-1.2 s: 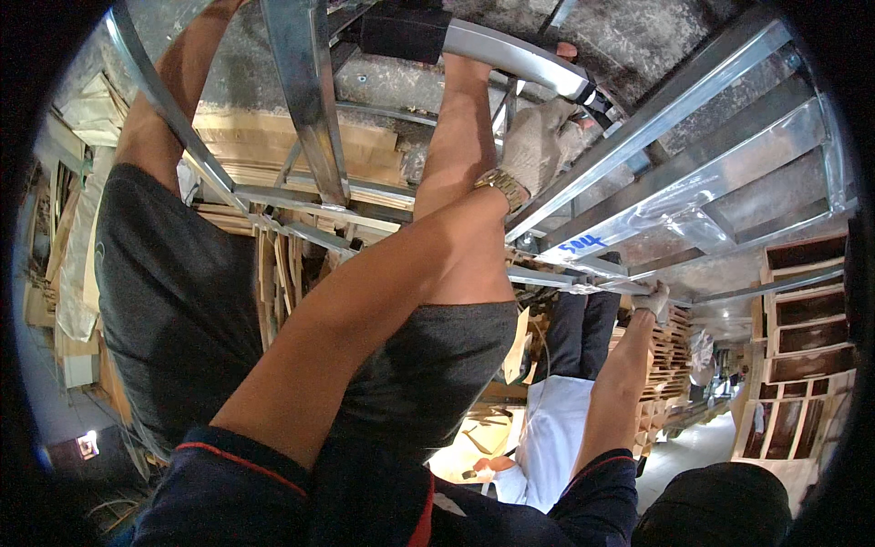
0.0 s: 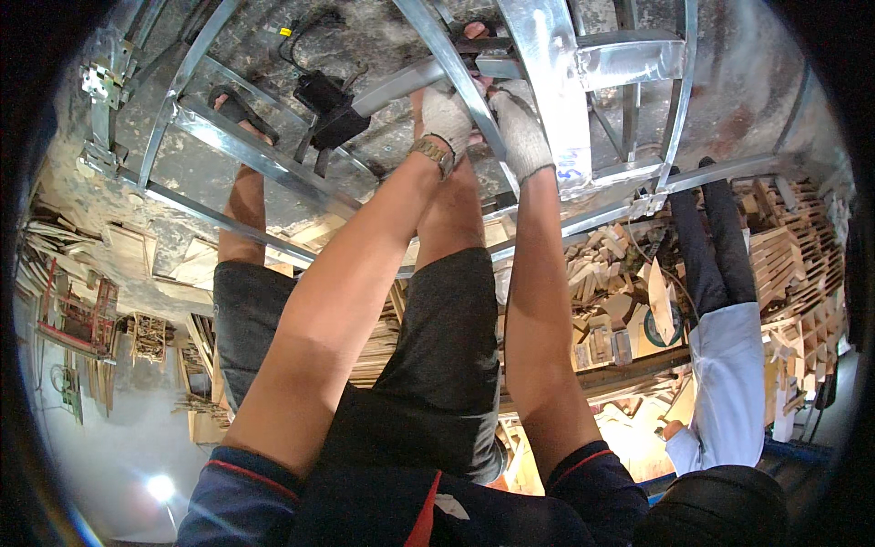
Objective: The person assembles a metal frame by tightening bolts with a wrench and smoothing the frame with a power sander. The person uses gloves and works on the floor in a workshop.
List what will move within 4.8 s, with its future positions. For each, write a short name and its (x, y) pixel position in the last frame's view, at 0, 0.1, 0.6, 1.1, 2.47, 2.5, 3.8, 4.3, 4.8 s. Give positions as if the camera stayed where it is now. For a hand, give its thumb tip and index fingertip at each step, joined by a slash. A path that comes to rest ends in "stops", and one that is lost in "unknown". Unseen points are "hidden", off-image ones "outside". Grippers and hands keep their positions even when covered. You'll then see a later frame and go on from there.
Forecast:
hinged steel tube frame: (472, 98) (472, 98) (472, 98) (472, 98) (472, 98) (472, 98) (451, 60) (445, 52) (437, 36)
left hand: (478, 88)/(481, 87) (482, 86)/(485, 82) (452, 84)/(426, 71) (450, 78)/(426, 65) (445, 94)/(430, 79) (442, 94)/(430, 79) outside outside outside
right hand: (492, 101)/(479, 100) (495, 94)/(485, 97) (502, 85)/(492, 87) (498, 86)/(490, 93) (493, 96)/(479, 105) (492, 97)/(478, 105) (491, 83)/(474, 94) (492, 86)/(474, 98) (486, 88)/(472, 103)

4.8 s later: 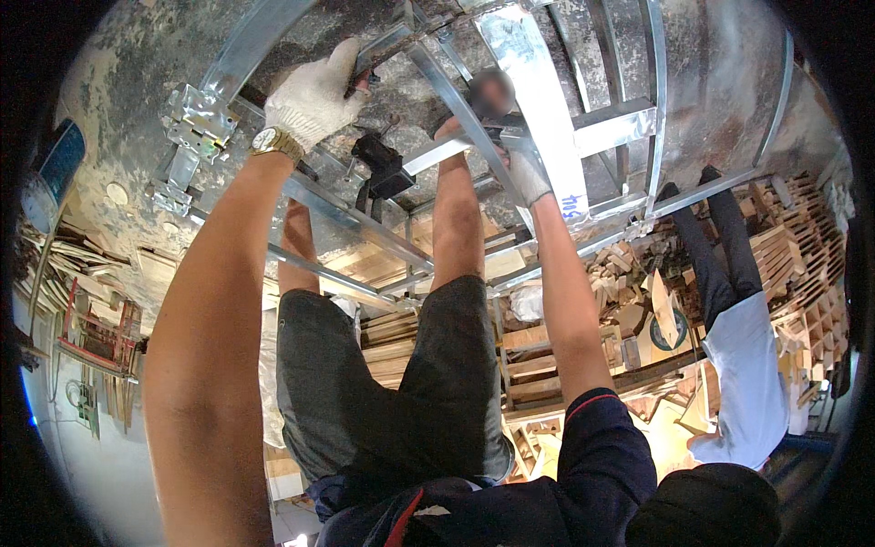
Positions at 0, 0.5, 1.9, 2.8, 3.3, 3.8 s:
hinged steel tube frame: (473, 126) (475, 127) (472, 126) (476, 117) (492, 116) (511, 147)
left hand: (362, 78)/(350, 53) (366, 87)/(361, 50) (366, 83)/(356, 54) (365, 77)/(361, 48) (379, 68)/(375, 39) (381, 45)/(374, 11)
right hand: (501, 140)/(491, 153) (514, 138)/(498, 151) (492, 127)/(479, 138) (522, 156)/(511, 163) (532, 148)/(527, 164) (530, 145)/(536, 143)

